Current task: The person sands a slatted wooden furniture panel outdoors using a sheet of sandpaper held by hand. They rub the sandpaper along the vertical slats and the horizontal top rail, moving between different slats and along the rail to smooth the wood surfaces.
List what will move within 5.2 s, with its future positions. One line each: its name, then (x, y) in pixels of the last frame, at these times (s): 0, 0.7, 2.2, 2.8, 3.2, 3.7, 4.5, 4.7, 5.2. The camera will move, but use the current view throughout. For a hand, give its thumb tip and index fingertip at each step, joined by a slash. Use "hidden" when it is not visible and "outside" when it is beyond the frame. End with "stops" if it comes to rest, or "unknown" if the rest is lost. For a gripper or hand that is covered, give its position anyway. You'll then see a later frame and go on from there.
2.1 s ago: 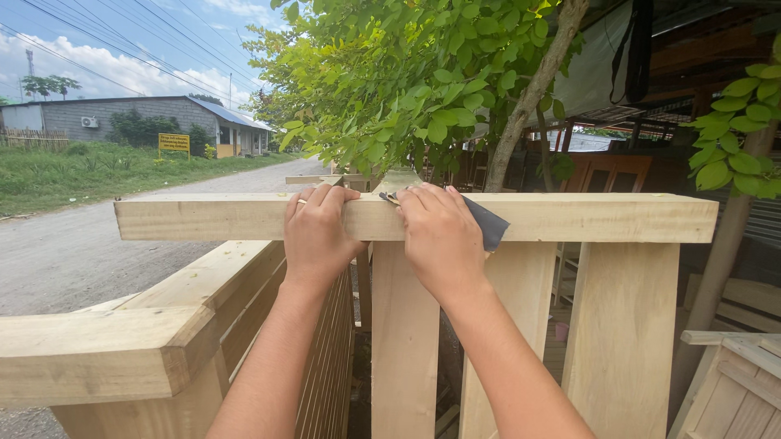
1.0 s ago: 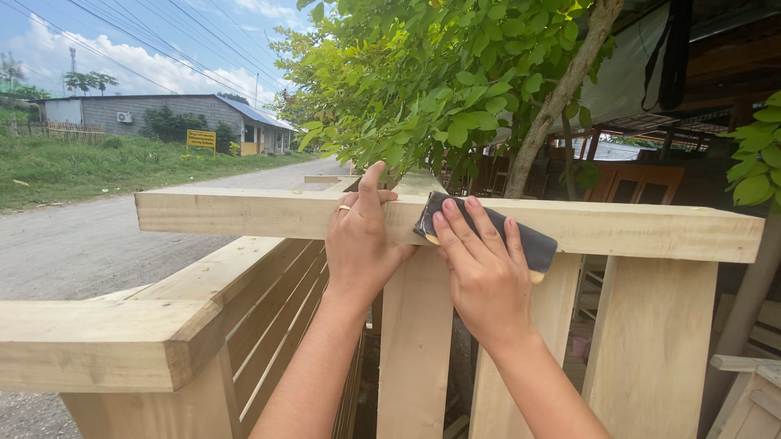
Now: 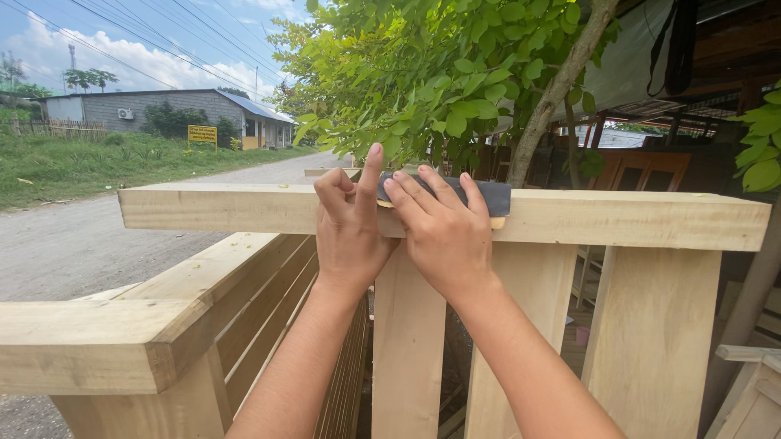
dark sandpaper wrapped around a block: (444, 198) (465, 194) (484, 204) (502, 237) (531, 213) (507, 214) (626, 223) (515, 237) (528, 223)
left hand: (392, 218)/(373, 148) (389, 230)/(365, 143) (407, 236)/(397, 183) (349, 220)/(364, 190) (347, 218)/(363, 189) (350, 218)/(366, 188) (349, 218)/(368, 183) stops
right hand: (414, 222)/(399, 195) (441, 207)/(429, 192) (466, 229)/(448, 208) (461, 243)/(434, 225) (469, 226)/(452, 202) (471, 232)/(461, 209) (557, 228)/(552, 208) (503, 251)/(490, 232) (488, 236)/(473, 220)

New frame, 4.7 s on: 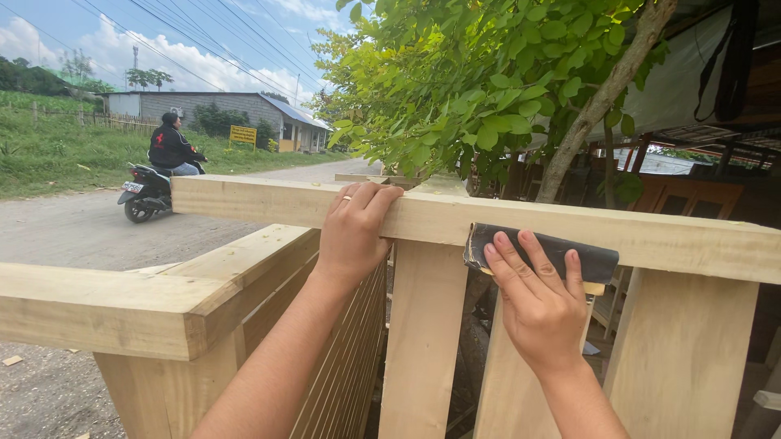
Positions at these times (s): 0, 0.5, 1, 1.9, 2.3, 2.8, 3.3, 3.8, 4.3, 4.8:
dark sandpaper wrapped around a block: (541, 256) (555, 243) (588, 248) (583, 274) (607, 282) (694, 246) outside outside (612, 213) (642, 240)
left hand: (375, 225)/(397, 192) (379, 222)/(400, 191) (380, 223)/(402, 193) (522, 268)/(530, 201) (532, 252)/(538, 215) (518, 258)/(525, 214) (525, 271)/(514, 211) (733, 232)/(747, 194) (524, 245)/(526, 189) (525, 236)/(538, 208)
right hand: (527, 269)/(515, 250) (513, 253)/(498, 235) (536, 259)/(527, 240) (583, 282)/(574, 257) (610, 293)/(595, 268) (662, 264)/(651, 230) (737, 282)/(723, 251) outside (601, 216)/(591, 222) (643, 264)/(626, 239)

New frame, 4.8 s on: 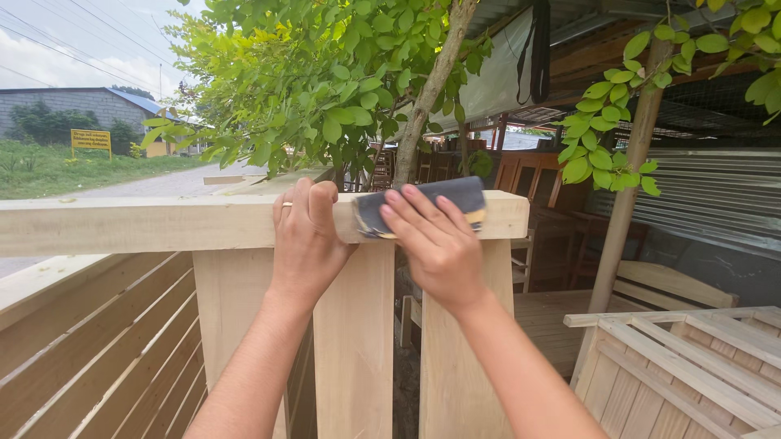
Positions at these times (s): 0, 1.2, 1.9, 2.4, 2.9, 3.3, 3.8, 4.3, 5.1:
dark sandpaper wrapped around a block: (421, 210) (456, 229) (498, 211) (496, 211) (493, 210) (491, 209) (491, 211) (381, 221) (378, 223)
left hand: (338, 220)/(335, 192) (376, 268)/(362, 247) (396, 234)/(404, 238) (402, 244)/(412, 248) (391, 235)/(395, 239) (396, 240)/(400, 248) (428, 228)/(429, 237) (293, 265)/(269, 213) (276, 227)/(280, 188)
right hand: (425, 230)/(409, 211) (446, 241)/(431, 220) (468, 228)/(465, 202) (465, 228)/(462, 205) (462, 228)/(458, 206) (461, 229)/(457, 207) (459, 229)/(455, 207) (369, 235)/(355, 211) (370, 245)/(347, 232)

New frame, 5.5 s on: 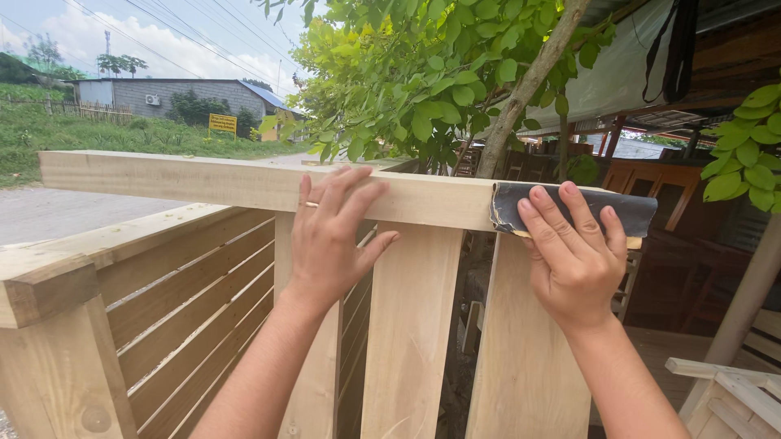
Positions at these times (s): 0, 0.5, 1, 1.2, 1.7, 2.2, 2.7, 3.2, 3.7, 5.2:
dark sandpaper wrapped around a block: (574, 212) (559, 212) (554, 211) (553, 211) (502, 216) (578, 236) (603, 235) (509, 229) (603, 201) (513, 195)
left hand: (388, 226)/(383, 191) (415, 225)/(410, 222) (405, 228)/(401, 220) (374, 258)/(367, 254) (374, 236)/(358, 165) (361, 225)/(354, 175) (457, 231)/(451, 178) (456, 230)/(449, 180) (452, 234)/(443, 183) (458, 239)/(446, 189)
right hand: (528, 231)/(519, 207) (512, 227)/(509, 202) (504, 227)/(501, 203) (509, 228)/(505, 202) (477, 238)/(466, 214) (518, 237)/(505, 213) (543, 240)/(539, 210) (511, 235)/(499, 214) (562, 207)/(555, 188) (504, 207)/(495, 181)

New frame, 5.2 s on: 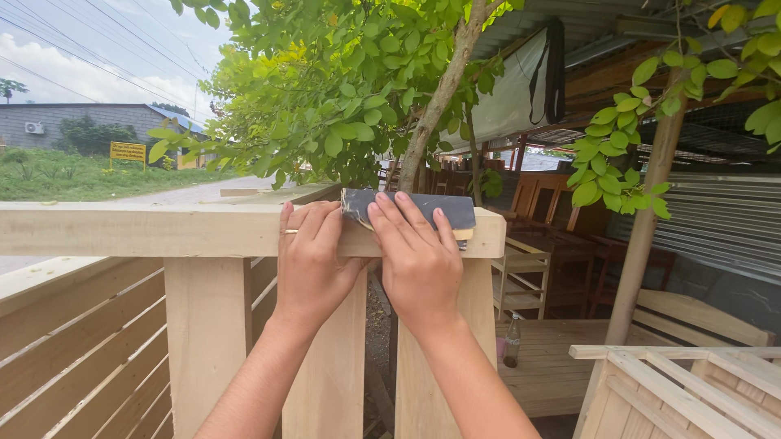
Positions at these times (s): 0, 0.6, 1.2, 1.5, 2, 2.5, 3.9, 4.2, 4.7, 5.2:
dark sandpaper wrapped around a block: (409, 212) (498, 217) (436, 294) (469, 295) (510, 300) (495, 412) (461, 398) (446, 369) (441, 308) (453, 297)
left hand: (368, 257)/(351, 211) (420, 321)/(401, 286) (382, 325)/(402, 322) (392, 324)/(410, 333) (393, 324)/(415, 325) (393, 316)/(413, 313) (387, 331)/(413, 327) (371, 317)/(414, 315) (373, 319)/(396, 312) (372, 328)/(340, 278)
right hand: (402, 224)/(392, 201) (508, 247)/(495, 231) (451, 316)/(435, 293) (461, 311)/(449, 286) (504, 310)/(488, 285) (487, 410)/(471, 386) (452, 415)/(433, 390) (447, 399)/(427, 387) (441, 343)/(422, 323) (435, 331)/(428, 306)

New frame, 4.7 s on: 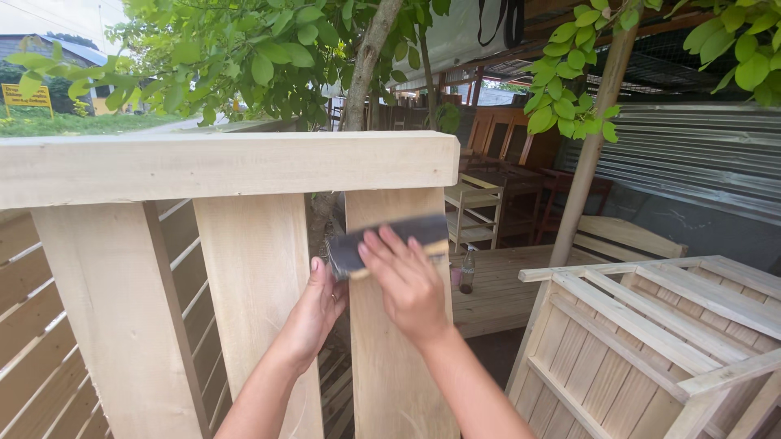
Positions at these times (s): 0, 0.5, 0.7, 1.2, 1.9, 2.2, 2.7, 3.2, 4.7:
dark sandpaper wrapped around a block: (388, 245) (400, 234) (408, 315) (412, 297) (416, 338) (430, 350) (425, 349) (337, 336) (191, 350)
left hand: (317, 262)/(344, 253) (319, 271)/(277, 222) (319, 275)/(283, 224) (324, 279)/(290, 229) (357, 319)/(324, 253) (407, 334)/(401, 305) (394, 367)/(390, 362) (334, 342)/(348, 317) (199, 330)/(167, 295)
right hand: (389, 279)/(368, 262) (383, 269)/(375, 245) (389, 318)/(378, 298) (397, 297)/(382, 277) (425, 360)/(418, 343) (463, 339)/(442, 329) (481, 333)/(479, 311) (385, 360)/(389, 356) (263, 311)/(267, 310)

